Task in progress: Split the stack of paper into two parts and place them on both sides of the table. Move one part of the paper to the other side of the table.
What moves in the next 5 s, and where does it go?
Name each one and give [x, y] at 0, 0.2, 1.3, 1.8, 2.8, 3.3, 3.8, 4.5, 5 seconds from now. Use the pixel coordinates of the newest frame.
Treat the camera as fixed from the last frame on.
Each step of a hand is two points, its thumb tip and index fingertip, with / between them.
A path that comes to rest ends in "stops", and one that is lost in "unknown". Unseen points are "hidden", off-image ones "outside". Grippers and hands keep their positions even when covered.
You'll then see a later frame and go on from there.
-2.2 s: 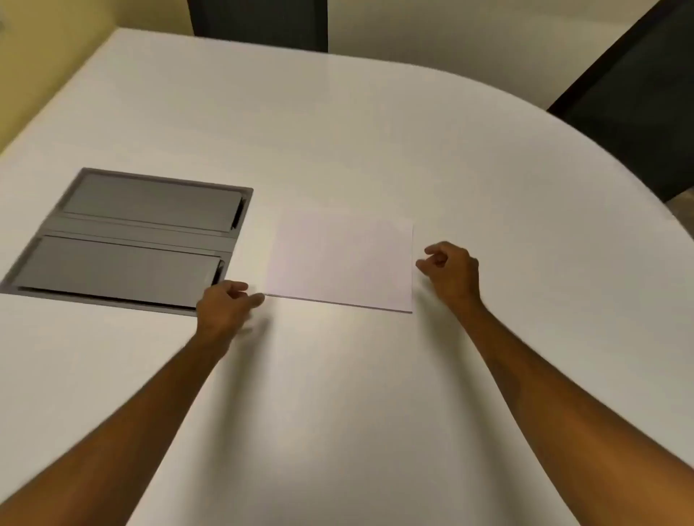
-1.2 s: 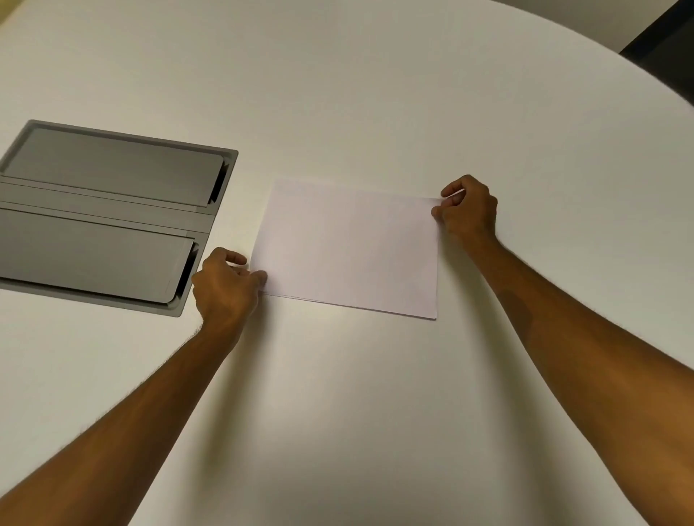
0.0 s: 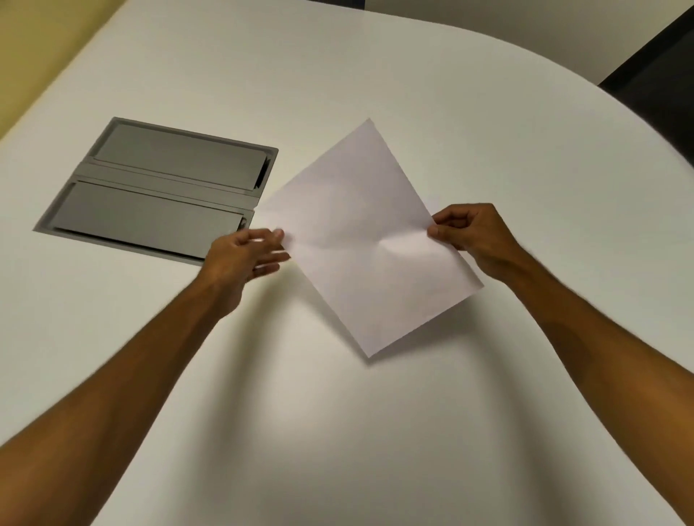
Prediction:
white paper sheet: [369, 239] [370, 267] [133, 416] [87, 410] [98, 406] [94, 389] stops
left hand: [280, 236]/[278, 238] [294, 304]/[297, 299] [12, 431]/[6, 433] outside outside outside [0, 449]/outside [245, 336]/[236, 315] [315, 260]/[287, 248]
right hand: [429, 233]/[428, 227] [428, 273]/[432, 263] [182, 486]/[183, 482] [96, 486]/[97, 483] [95, 468]/[104, 464] [87, 459]/[102, 468] [147, 453]/[143, 464] [377, 334]/[373, 342] [442, 247]/[444, 244]

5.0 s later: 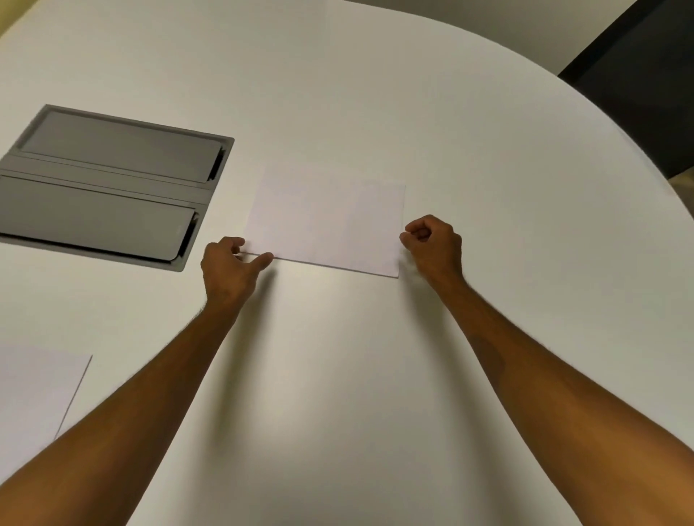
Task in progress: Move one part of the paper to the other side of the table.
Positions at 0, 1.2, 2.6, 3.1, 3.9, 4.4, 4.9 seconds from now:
white paper sheet: [327, 220] [324, 220] [355, 218] [412, 322] [504, 405] [500, 404] [499, 408]
left hand: [272, 254]/[243, 242] [284, 246]/[241, 230] [252, 239]/[244, 242] [315, 348]/[312, 335] [442, 407]/[437, 401] [441, 411]/[430, 397] [436, 419]/[437, 406]
right hand: [406, 236]/[409, 233] [407, 181]/[403, 181] [453, 254]/[455, 251] [535, 383]/[545, 387] [619, 475]/[628, 484] [610, 470]/[631, 478] [606, 473]/[626, 485]

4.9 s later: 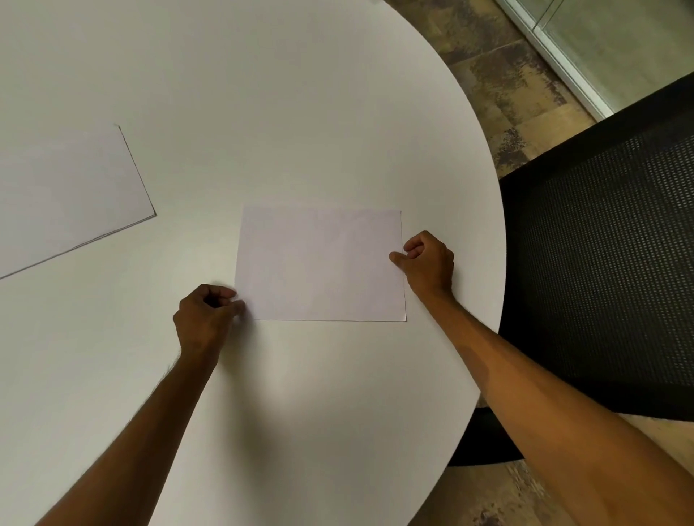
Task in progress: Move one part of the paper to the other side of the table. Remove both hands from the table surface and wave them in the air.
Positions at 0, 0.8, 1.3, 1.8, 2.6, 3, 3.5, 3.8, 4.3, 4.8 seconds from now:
white paper sheet: [321, 264] [313, 279] [313, 279] [313, 279] [313, 279] [313, 279] [313, 279] [313, 279] [313, 279] hidden
left hand: [243, 306]/[235, 295] [258, 332]/[239, 303] [254, 330]/[224, 293] [244, 342]/[213, 294] outside unknown
right hand: [392, 256]/[407, 255] [381, 289]/[387, 252] [385, 286]/[395, 248] [418, 289]/[431, 250] outside unknown

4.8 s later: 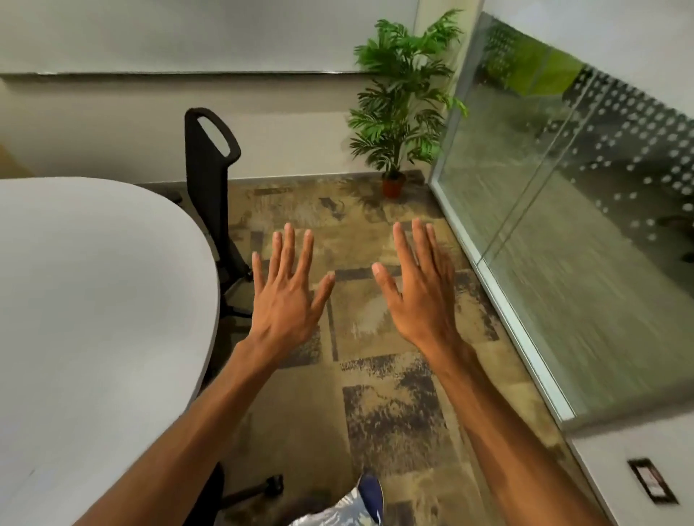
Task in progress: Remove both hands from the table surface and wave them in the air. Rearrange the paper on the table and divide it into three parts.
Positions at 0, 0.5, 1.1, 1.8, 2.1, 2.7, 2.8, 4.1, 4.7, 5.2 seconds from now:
left hand: [331, 274]/[307, 230] [288, 139]/[266, 114] [235, 78]/[212, 60] [191, 48]/[167, 36] [163, 44]/[138, 34] [89, 41]/[57, 31] [74, 40]/[41, 31] outside outside outside
right hand: [380, 264]/[403, 223] [328, 137]/[339, 109] [270, 67]/[275, 46] [216, 43]/[210, 24] [185, 39]/[175, 19] [101, 37]/[82, 17] [84, 38]/[61, 18] outside outside outside

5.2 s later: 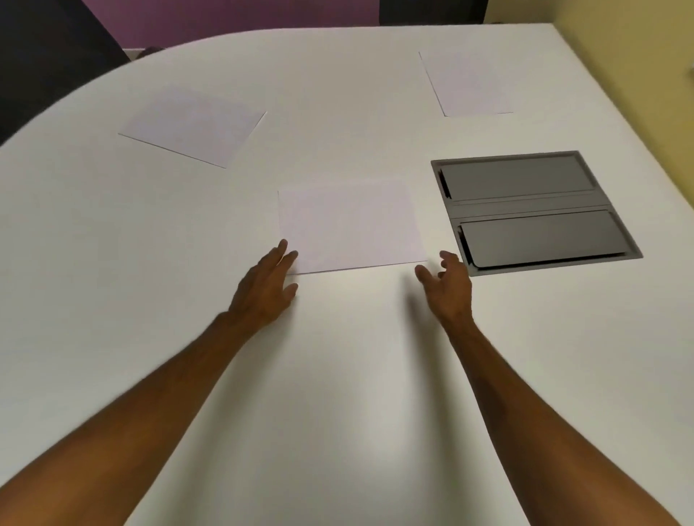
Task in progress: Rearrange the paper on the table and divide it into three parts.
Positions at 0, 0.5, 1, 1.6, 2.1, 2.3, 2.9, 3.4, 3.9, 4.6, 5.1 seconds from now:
white paper sheet: [350, 226] [349, 225] [359, 222] [346, 236] [254, 290] [214, 319] [136, 382] [148, 382] [155, 383] [157, 363] [157, 363]
left hand: [293, 286]/[290, 250] [285, 262]/[289, 266] [294, 259]/[306, 260] [275, 258]/[277, 265] [161, 339]/[160, 341] [90, 380]/[104, 386] [1, 464]/outside [18, 466]/outside [11, 471]/[3, 437] [13, 467]/[4, 434] [84, 411]/[67, 394]
right hand: [417, 270]/[440, 257] [412, 260]/[427, 256] [383, 246]/[382, 256] [372, 265]/[376, 258] [320, 299]/[326, 286] [282, 325]/[285, 319] [197, 372]/[198, 376] [205, 377]/[214, 373] [209, 384]/[216, 372] [211, 386]/[220, 374] [261, 353]/[268, 344]

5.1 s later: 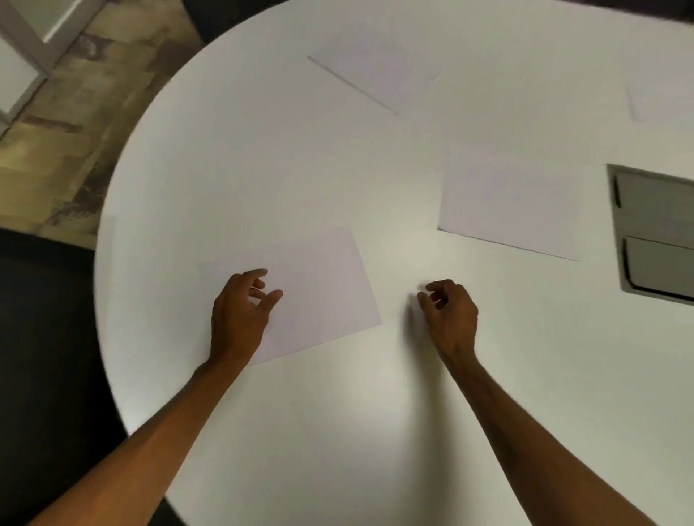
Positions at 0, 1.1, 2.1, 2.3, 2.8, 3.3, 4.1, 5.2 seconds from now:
white paper sheet: [511, 204] [511, 204] [546, 233] [566, 255] [643, 319] outside outside outside
left hand: [279, 293]/[266, 274] [467, 223]/[435, 212] [504, 247]/[485, 262] [514, 262]/[491, 268] [580, 289]/[572, 282] outside/[678, 378] outside outside/[685, 388]
right hand: [423, 295]/[427, 290] [565, 242]/[587, 251] [605, 286]/[621, 279] [623, 320]/[632, 313] outside outside outside outside

